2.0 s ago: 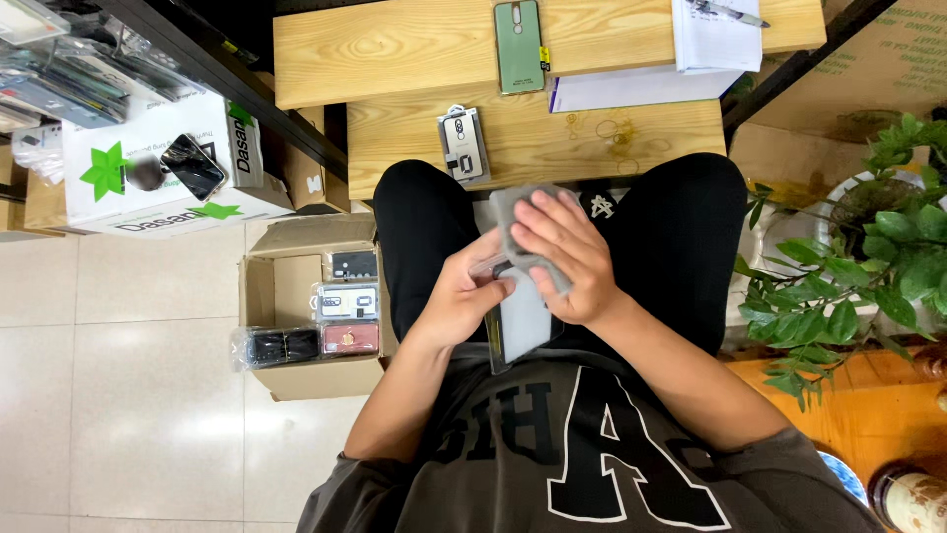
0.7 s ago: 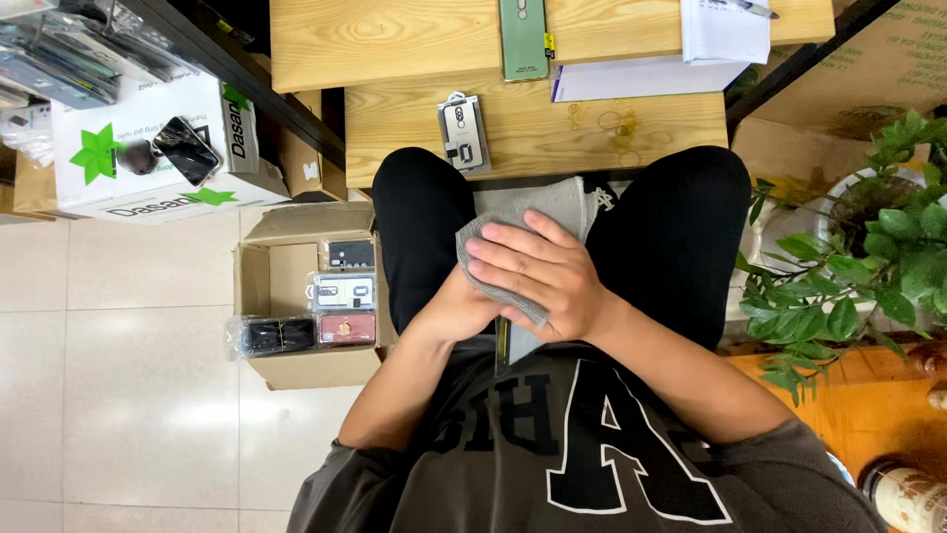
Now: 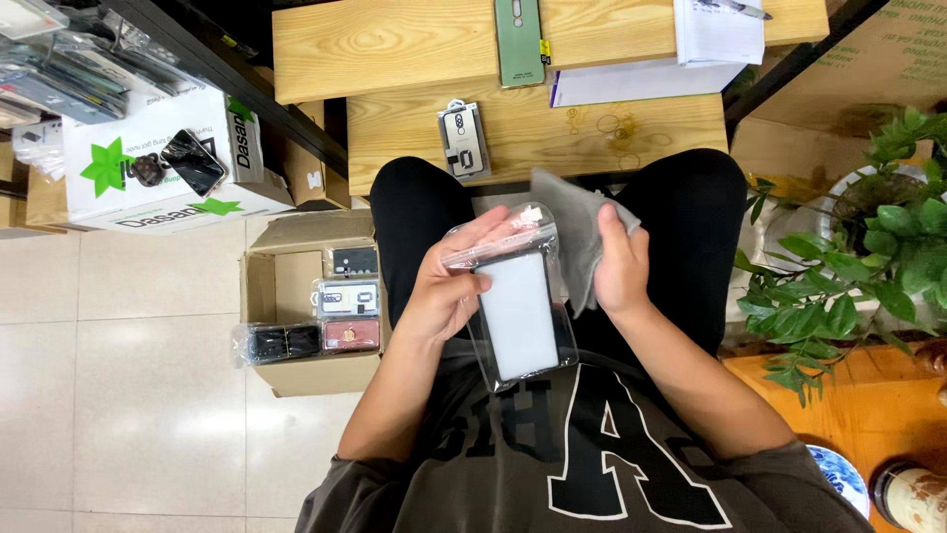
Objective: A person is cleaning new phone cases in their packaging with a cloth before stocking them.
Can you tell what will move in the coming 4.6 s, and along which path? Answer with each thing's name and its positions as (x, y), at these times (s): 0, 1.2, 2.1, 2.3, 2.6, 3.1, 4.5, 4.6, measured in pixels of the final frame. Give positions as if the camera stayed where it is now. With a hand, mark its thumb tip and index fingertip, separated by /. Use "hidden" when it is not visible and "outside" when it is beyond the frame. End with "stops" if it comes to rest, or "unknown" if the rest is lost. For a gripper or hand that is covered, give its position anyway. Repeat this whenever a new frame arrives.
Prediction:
grey cleaning cloth: (580, 230) (585, 217) (537, 237) (539, 200) (564, 192) (499, 278) (520, 261) (529, 243)
yellow phone case in clear bag: (516, 303) (501, 276) (518, 281) (537, 281) (494, 237) (484, 200) (464, 196) (479, 206)
left hand: (495, 286)/(502, 213) (478, 276)/(520, 239) (498, 254)/(535, 227) (532, 288)/(529, 223) (475, 242)/(480, 183) (413, 221)/(475, 172) (464, 235)/(443, 160) (475, 249)/(454, 166)
right hand: (584, 208)/(578, 213) (611, 238)/(586, 194) (500, 249)/(491, 189) (547, 198)/(527, 149) (587, 222)/(568, 175) (486, 341)/(456, 291) (505, 304)/(495, 250) (510, 290)/(500, 234)

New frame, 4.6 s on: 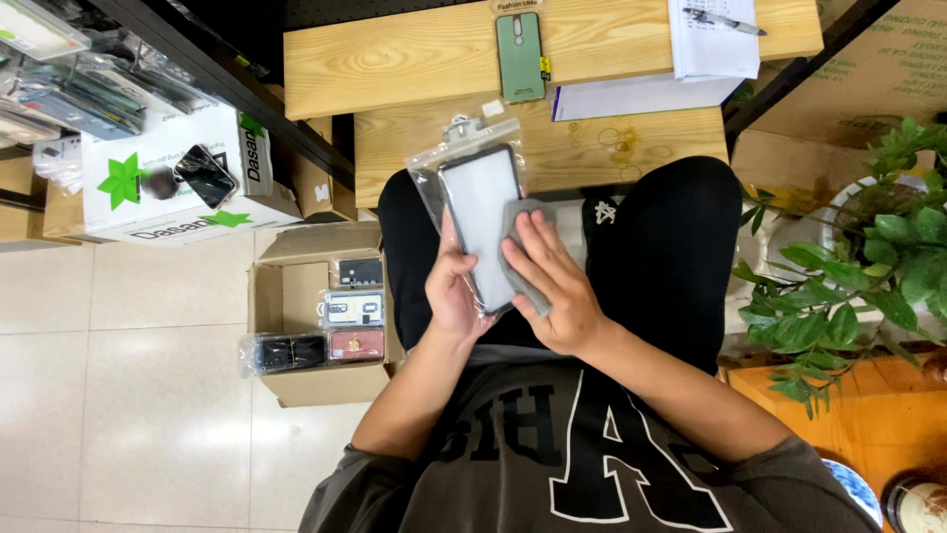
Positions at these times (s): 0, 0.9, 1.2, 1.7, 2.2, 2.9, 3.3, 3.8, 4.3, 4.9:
grey cleaning cloth: (528, 252) (629, 118) (595, 150) (594, 119) (591, 131) (586, 131) (580, 81) (559, 59) (565, 72) (549, 96)
yellow phone case in clear bag: (479, 216) (481, 232) (468, 188) (473, 49) (509, 66) (521, 55) (514, 19) stops
left hand: (476, 258)/(456, 178) (458, 260)/(466, 200) (457, 199)/(478, 152) (465, 55)/(509, 50) (487, 62)/(502, 60) (499, 58)/(479, 40) (549, 62)/(550, 57) (514, 49)/(514, 57) (523, 68)/(518, 68) (506, 34)/(512, 59)
right hand: (510, 298)/(500, 243) (707, 70)/(647, 47) (625, 96)/(601, 107) (619, 86)/(600, 93) (622, 92)/(600, 107) (614, 90)/(597, 106) (614, 20)/(592, 40) (584, 29)/(588, 52) (607, 47)/(611, 54) (601, 39)/(569, 55)

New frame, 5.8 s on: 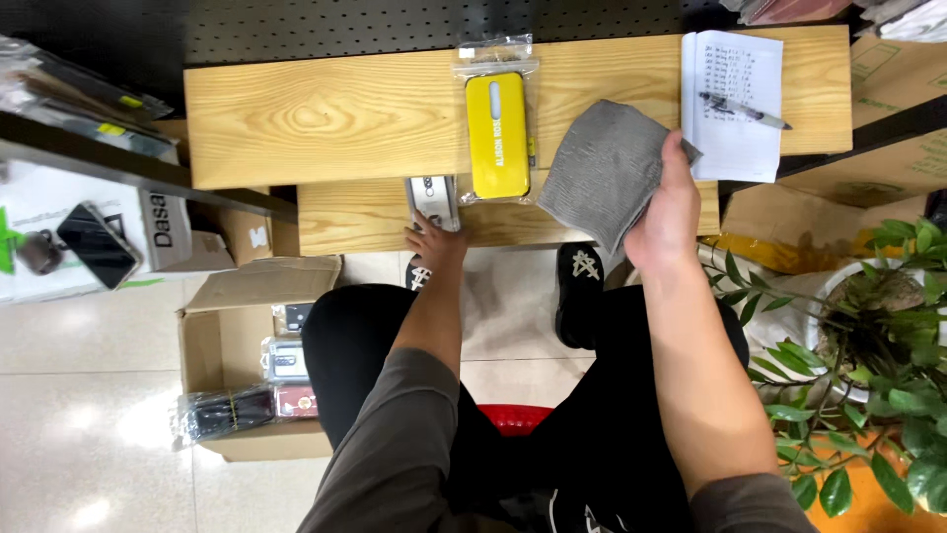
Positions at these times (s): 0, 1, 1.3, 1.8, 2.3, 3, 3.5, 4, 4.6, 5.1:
grey cleaning cloth: (607, 173) (622, 162) (705, 144) (623, 200) (608, 198) (574, 199) (590, 190) (585, 176) (518, 218) (479, 276)
blue-edged phone case in clear box: (432, 201) (455, 208) (581, 269) (578, 174) (556, 169) (524, 221) (532, 225) (525, 241) (494, 241) (417, 205)
left hand: (471, 225)/(420, 216) (486, 226)/(427, 212) (590, 322)/(537, 270) (568, 289)/(520, 157) (565, 282)/(511, 140) (510, 199)/(514, 155) (485, 186)/(535, 177) (486, 208)/(527, 203) (435, 194)/(511, 176) (341, 168)/(430, 120)
right hand: (681, 129)/(643, 126) (698, 110)/(658, 110) (785, 125)/(726, 98) (711, 139)/(653, 140) (571, 174)/(570, 160) (555, 201)/(556, 212) (574, 188)/(565, 200) (571, 215)/(572, 163) (488, 291)/(482, 219) (467, 349)/(447, 286)

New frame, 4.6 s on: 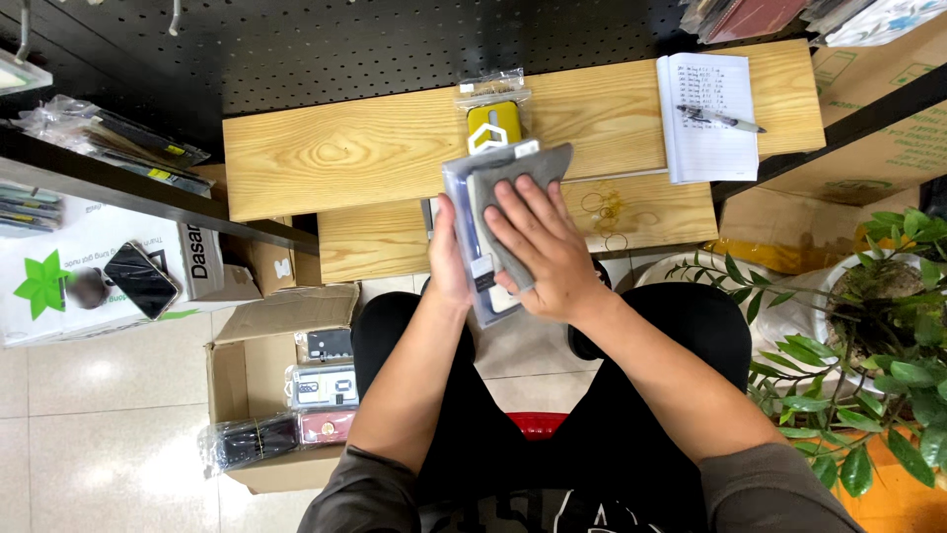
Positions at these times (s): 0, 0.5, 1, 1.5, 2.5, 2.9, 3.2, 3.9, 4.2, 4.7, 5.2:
grey cleaning cloth: (515, 207) (484, 261) (598, 194) (543, 215) (595, 225) (550, 211) (540, 228) (501, 311) (533, 301) (542, 203) (500, 266)
blue-edged phone case in clear box: (496, 234) (426, 205) (491, 223) (510, 246) (479, 214) (529, 269) (529, 273) (474, 217) (443, 202) (539, 273) (487, 214)
left hand: (441, 193)/(507, 176) (359, 174)/(434, 131) (427, 195)/(486, 170) (461, 202)/(520, 189) (436, 187)/(476, 161) (488, 211)/(546, 188) (485, 202)/(543, 190) (407, 180)/(482, 154) (390, 176)/(428, 151) (511, 213)/(528, 183) (431, 189)/(497, 171)
right hand: (493, 275)/(483, 210) (477, 328)/(456, 271) (642, 197)/(592, 142) (521, 297)/(502, 225) (636, 196)/(623, 181) (532, 275)/(527, 193) (512, 295)/(502, 228) (493, 372)/(459, 329) (555, 292)/(499, 272) (549, 269)/(525, 198) (491, 325)/(456, 284)

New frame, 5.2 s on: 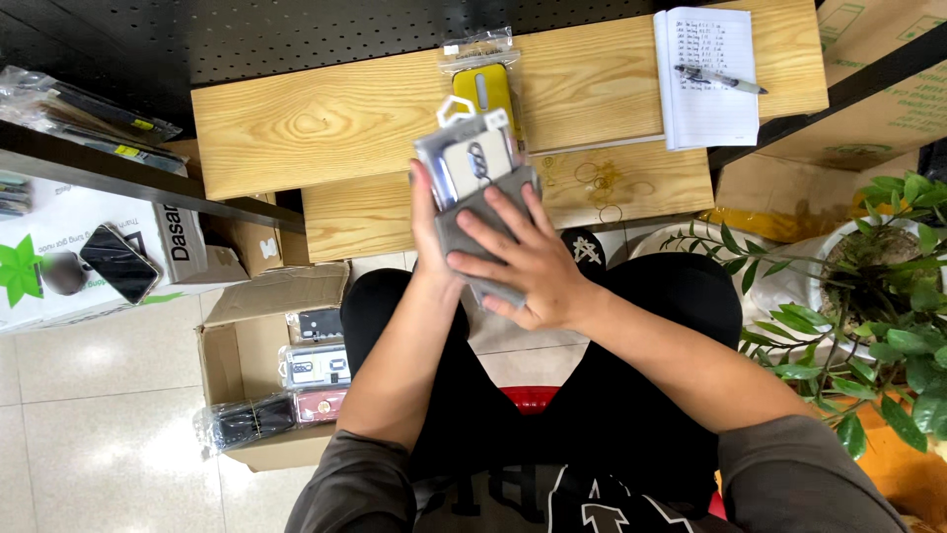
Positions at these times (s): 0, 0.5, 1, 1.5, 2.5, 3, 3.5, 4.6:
grey cleaning cloth: (491, 240) (493, 257) (568, 195) (520, 207) (560, 182) (548, 162) (510, 212) (566, 175)
blue-edged phone case in clear box: (476, 185) (418, 173) (435, 180) (431, 185) (452, 182) (527, 219) (492, 200) (502, 210)
left hand: (415, 159)/(487, 139) (348, 148)/(415, 110) (356, 157)/(411, 133) (361, 164)/(413, 147) (402, 135)/(379, 124) (544, 207)/(500, 124) (488, 168)/(458, 116) (518, 174)/(484, 124)
right hand: (483, 302)/(445, 260) (509, 313)/(465, 278) (590, 211)/(556, 211) (502, 265)/(491, 212) (588, 175)/(598, 179) (554, 214)/(532, 159) (524, 255)/(493, 213) (620, 189)/(573, 144)

